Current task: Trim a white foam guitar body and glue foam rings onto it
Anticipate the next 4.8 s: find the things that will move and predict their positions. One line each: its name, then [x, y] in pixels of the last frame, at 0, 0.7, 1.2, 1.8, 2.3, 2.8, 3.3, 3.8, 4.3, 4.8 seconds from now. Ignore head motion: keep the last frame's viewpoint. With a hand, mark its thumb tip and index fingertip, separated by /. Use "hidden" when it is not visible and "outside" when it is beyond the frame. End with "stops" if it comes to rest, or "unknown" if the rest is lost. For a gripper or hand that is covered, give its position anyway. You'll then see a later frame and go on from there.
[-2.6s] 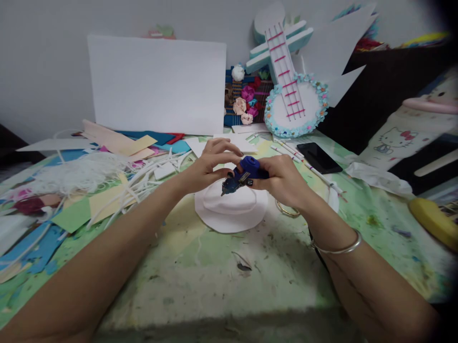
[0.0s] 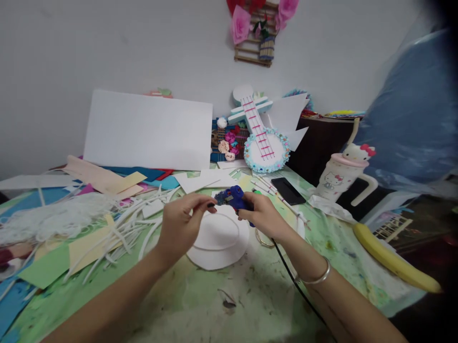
blue hot glue gun: [233, 198] [236, 220] [218, 231] [217, 231] [224, 229] [228, 232] [230, 235] [228, 230] [229, 231] [232, 235]
long translucent glue stick: hidden hidden hidden hidden [311, 181] [336, 229] [317, 270] [305, 256] [303, 247] [297, 260]
left hand: [211, 204]/[217, 205] [258, 248]/[253, 234] [247, 247]/[246, 244] [247, 251]/[246, 250] [248, 255]/[243, 266] [249, 265]/[239, 275] [246, 275]/[238, 281] [243, 264]/[236, 273] [243, 267]/[240, 266] [249, 279]/[240, 280]
right hand: [240, 214]/[239, 212] [248, 244]/[241, 228] [294, 184]/[298, 180] [297, 185]/[302, 183] [275, 208]/[271, 208] [247, 231]/[240, 228] [242, 242]/[241, 246] [254, 236]/[248, 227] [247, 239]/[246, 235] [244, 240]/[239, 241]

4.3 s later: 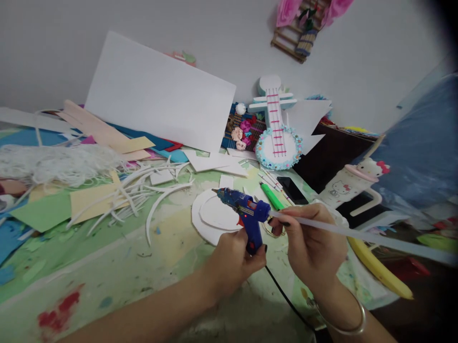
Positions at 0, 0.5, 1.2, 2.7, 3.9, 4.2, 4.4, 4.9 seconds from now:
blue hot glue gun: [248, 212] [251, 217] [255, 223] [265, 201] [260, 205] [257, 202] [251, 203] hidden
long translucent glue stick: [354, 234] [351, 244] [354, 252] [323, 184] [322, 191] [322, 195] [310, 194] hidden
left hand: [262, 248]/[257, 247] [266, 259]/[256, 259] [268, 268]/[257, 266] [266, 283]/[273, 286] [259, 288]/[266, 283] [261, 292]/[269, 286] stops
right hand: [282, 221]/[282, 217] [280, 221]/[280, 219] [277, 224]/[279, 228] [262, 212]/[258, 209] [254, 219]/[247, 209] [250, 214]/[243, 205] [246, 214]/[241, 210] unknown

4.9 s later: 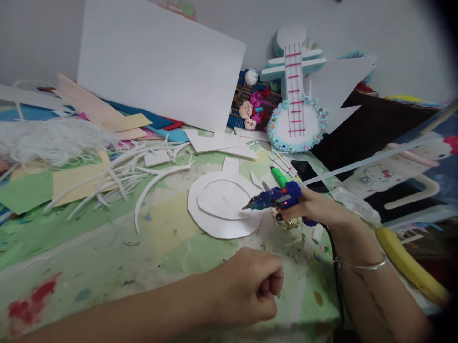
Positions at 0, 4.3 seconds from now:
left hand: [263, 301]/[273, 298] [257, 277]/[267, 282]

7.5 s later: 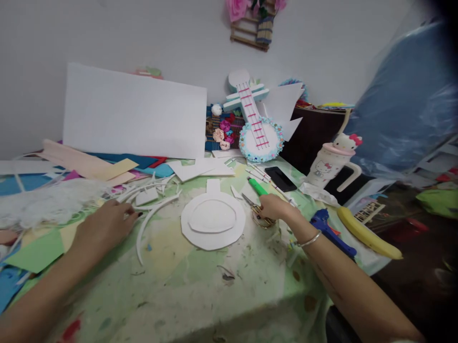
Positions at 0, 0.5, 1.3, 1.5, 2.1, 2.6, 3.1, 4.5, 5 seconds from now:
short white foam strip: hidden hidden [232, 183] [219, 198] [210, 207] [219, 215] [217, 215] [214, 204] [217, 210]
left hand: [137, 211]/[134, 216] [212, 193]/[217, 195] [228, 187]/[232, 187] [217, 196]/[220, 196] [209, 206]/[211, 208] [220, 215]/[222, 216] [217, 215]/[218, 218] [210, 202]/[215, 203] [214, 210]/[217, 212]
right hand: [263, 215]/[262, 215] [260, 205]/[259, 200] [261, 205]/[259, 200] [261, 206]/[259, 200] [260, 206]/[259, 200] [260, 206]/[259, 200] [260, 206]/[259, 200] [237, 210]/[234, 214] [236, 210]/[231, 212]

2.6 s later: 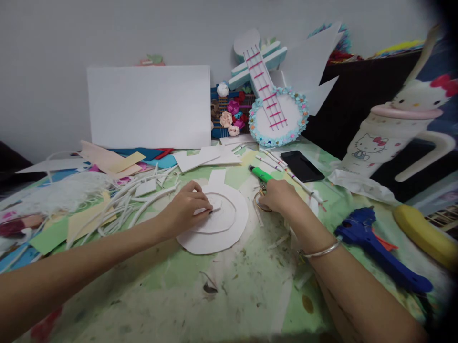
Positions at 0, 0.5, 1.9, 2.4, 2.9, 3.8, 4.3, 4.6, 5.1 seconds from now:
short white foam strip: [215, 210] [213, 210] [213, 196] [215, 204] [210, 213] [203, 216] stops
white foam guitar body: [212, 216] [204, 212] [199, 208] stops
left hand: [210, 210]/[214, 212] [207, 210]/[210, 213] [203, 194]/[210, 196] [206, 204]/[211, 206] [196, 212]/[203, 214] [189, 222]/[193, 212] [188, 220]/[194, 220] [154, 212]/[163, 210] [128, 220]/[120, 227]
right hand: [267, 201]/[268, 193] [267, 201]/[268, 193] [235, 204]/[233, 208] [236, 205]/[231, 206] [236, 206]/[231, 206] [237, 206]/[232, 207] [238, 207]/[232, 207] [237, 206]/[233, 210] [257, 190]/[259, 192]

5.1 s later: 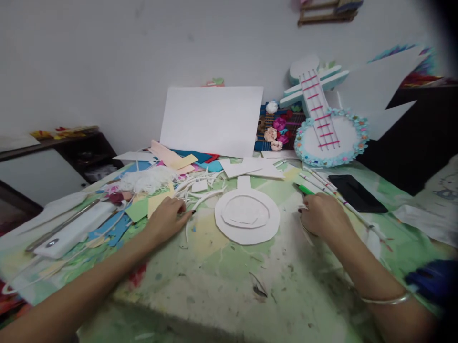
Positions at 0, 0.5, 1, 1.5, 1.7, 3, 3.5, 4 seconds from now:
gold-handled scissors: [315, 217] [315, 217] [310, 217] [301, 204] [284, 220] [263, 229] [260, 231] [255, 237]
long curved white foam strip: [197, 204] [199, 192] [221, 192] [222, 201] [222, 207] [216, 212] [217, 218] [213, 229]
left hand: [190, 211]/[183, 215] [196, 198]/[194, 198] [219, 195]/[218, 196] [218, 205]/[218, 207] [221, 208]/[219, 210] [218, 211]/[215, 213] [224, 216]/[221, 220] [230, 216]/[227, 220]
right hand: [305, 209]/[305, 211] [319, 204]/[325, 206] [312, 218]/[318, 214] [287, 201]/[289, 208] [270, 209]/[276, 229] [254, 210]/[255, 240] [246, 215]/[252, 242] [246, 215]/[246, 248]

